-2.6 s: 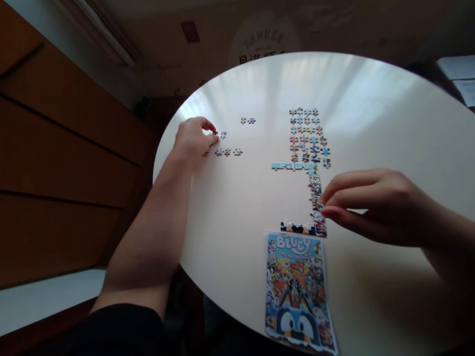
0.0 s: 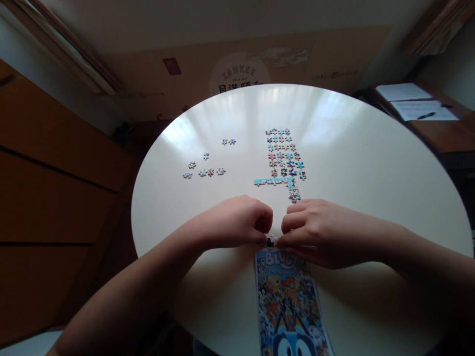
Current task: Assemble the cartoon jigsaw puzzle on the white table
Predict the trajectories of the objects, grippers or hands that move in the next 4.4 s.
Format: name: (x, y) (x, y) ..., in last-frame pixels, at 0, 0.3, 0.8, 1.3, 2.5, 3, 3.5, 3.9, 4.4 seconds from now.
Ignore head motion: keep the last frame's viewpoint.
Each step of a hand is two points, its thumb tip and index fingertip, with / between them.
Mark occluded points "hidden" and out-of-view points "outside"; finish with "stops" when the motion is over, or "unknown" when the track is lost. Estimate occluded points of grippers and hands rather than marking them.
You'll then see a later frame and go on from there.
left hand: (262, 238)/(262, 239) (264, 237)/(262, 238) (266, 238)/(260, 238) (265, 239)/(257, 236) (258, 190)/(238, 194) (220, 148)/(210, 164) (215, 140)/(205, 159) (210, 141)/(200, 160) (205, 139)/(197, 158)
right hand: (290, 248)/(291, 256) (290, 249)/(289, 256) (290, 249)/(286, 255) (291, 250)/(289, 256) (311, 196)/(349, 204) (377, 121)/(379, 136) (424, 110)/(428, 128) (409, 121)/(432, 127) (394, 131)/(423, 128)

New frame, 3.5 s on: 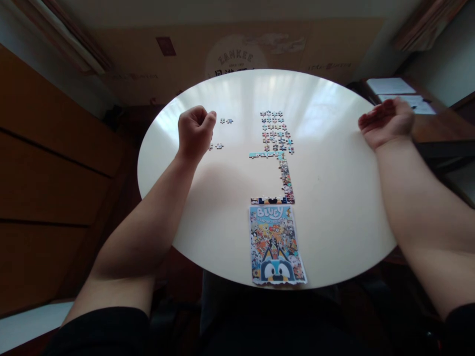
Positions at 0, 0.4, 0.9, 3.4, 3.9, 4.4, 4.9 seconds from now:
left hand: (213, 113)/(204, 129) (209, 114)/(200, 130) (204, 111)/(197, 129) (189, 121)/(188, 116) unknown
right hand: (389, 94)/(392, 110) (377, 103)/(394, 108) (366, 112)/(388, 109) (327, 118)/(340, 99) (317, 123)/(323, 116) (315, 126)/(319, 121) (315, 127)/(317, 121)

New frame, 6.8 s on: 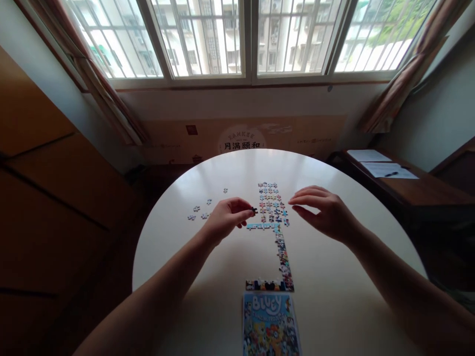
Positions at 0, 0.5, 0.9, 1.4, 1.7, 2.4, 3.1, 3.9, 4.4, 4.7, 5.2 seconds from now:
dark blue edge puzzle piece: (255, 211) (265, 232) (264, 241) (252, 274) stops
left hand: (255, 215)/(253, 213) (267, 237)/(258, 232) (265, 246)/(258, 241) (241, 276)/(224, 278) (245, 284)/(225, 283) (250, 283)/(230, 284) (253, 285)/(235, 280) (249, 284)/(230, 281) (246, 265)/(228, 269) (213, 195)/(211, 201) (217, 201)/(215, 200)
right hand: (295, 208)/(290, 206) (273, 241)/(270, 240) (272, 247)/(269, 250) (260, 280)/(256, 285) (256, 284)/(253, 286) (258, 287)/(255, 285) (261, 289)/(254, 287) (269, 286)/(278, 287) (280, 248)/(281, 250) (300, 200)/(299, 205) (302, 194)/(301, 202)

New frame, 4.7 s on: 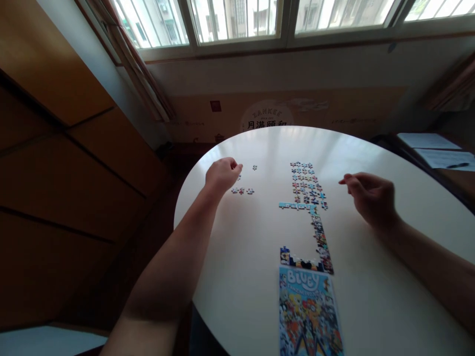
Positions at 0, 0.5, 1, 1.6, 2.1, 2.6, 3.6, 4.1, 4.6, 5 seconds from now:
light blue puzzle piece: (239, 178) hidden hidden (275, 180) (306, 195) (312, 193) (313, 200) (312, 203) (311, 206) (312, 211)
left hand: (242, 166)/(238, 172) (243, 173)/(241, 173) (241, 174)/(237, 172) (275, 176)/(273, 167) (309, 195)/(302, 192) (310, 200)/(311, 192) (310, 210)/(314, 202) (311, 211)/(309, 205) (314, 215)/(310, 209) (317, 219)/(313, 213)
right hand: (344, 177)/(339, 183) (344, 172)/(340, 181) (344, 172)/(339, 181) (328, 188)/(327, 199) (304, 214)/(313, 215) (317, 205)/(317, 203) (320, 209)/(318, 207) (319, 210)/(319, 202) (321, 214)/(318, 204) (323, 220)/(320, 215)

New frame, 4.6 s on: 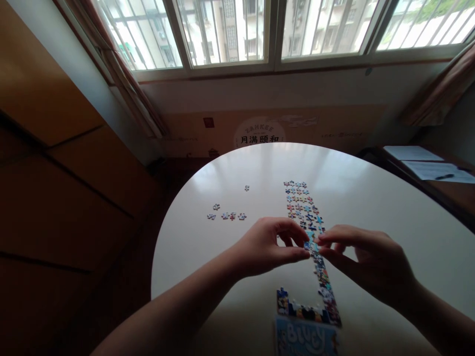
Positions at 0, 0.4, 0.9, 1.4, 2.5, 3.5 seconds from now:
light blue puzzle piece: (312, 246) (314, 252) (315, 254) (225, 199) (236, 202) (237, 202)
left hand: (317, 259)/(311, 248) (321, 266)/(316, 254) (321, 272)/(317, 258) (226, 201)/(227, 198) (235, 205)/(234, 201) (236, 202)/(236, 197)
right hand: (325, 254)/(321, 245) (328, 260)/(323, 256) (327, 263)/(323, 257) (331, 253)/(322, 246) (327, 244)/(323, 243) (326, 238)/(323, 237)

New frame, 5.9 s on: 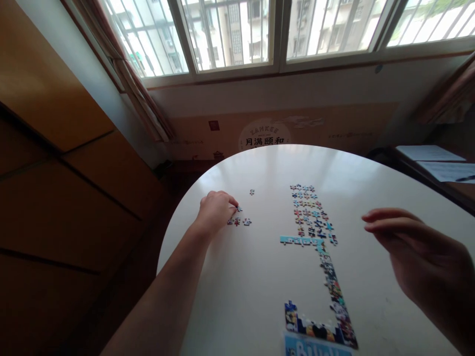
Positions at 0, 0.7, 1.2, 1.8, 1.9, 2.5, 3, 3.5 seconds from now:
light blue puzzle piece: (238, 210) (283, 234) (293, 239) (288, 239) (286, 239) (284, 241) (283, 243) (287, 245)
left hand: (234, 208)/(238, 209) (279, 237)/(278, 236) (288, 243)/(289, 241) (289, 242)/(285, 234) (289, 245)/(285, 237) (276, 237)/(286, 242) (276, 239)/(286, 243) (283, 240)/(284, 241)
right hand: (375, 233)/(367, 234) (320, 246)/(310, 244) (308, 248)/(302, 245) (296, 244)/(291, 248) (295, 245)/(291, 249) (291, 246)/(289, 251) (291, 249)/(286, 251) (297, 247)/(290, 247)

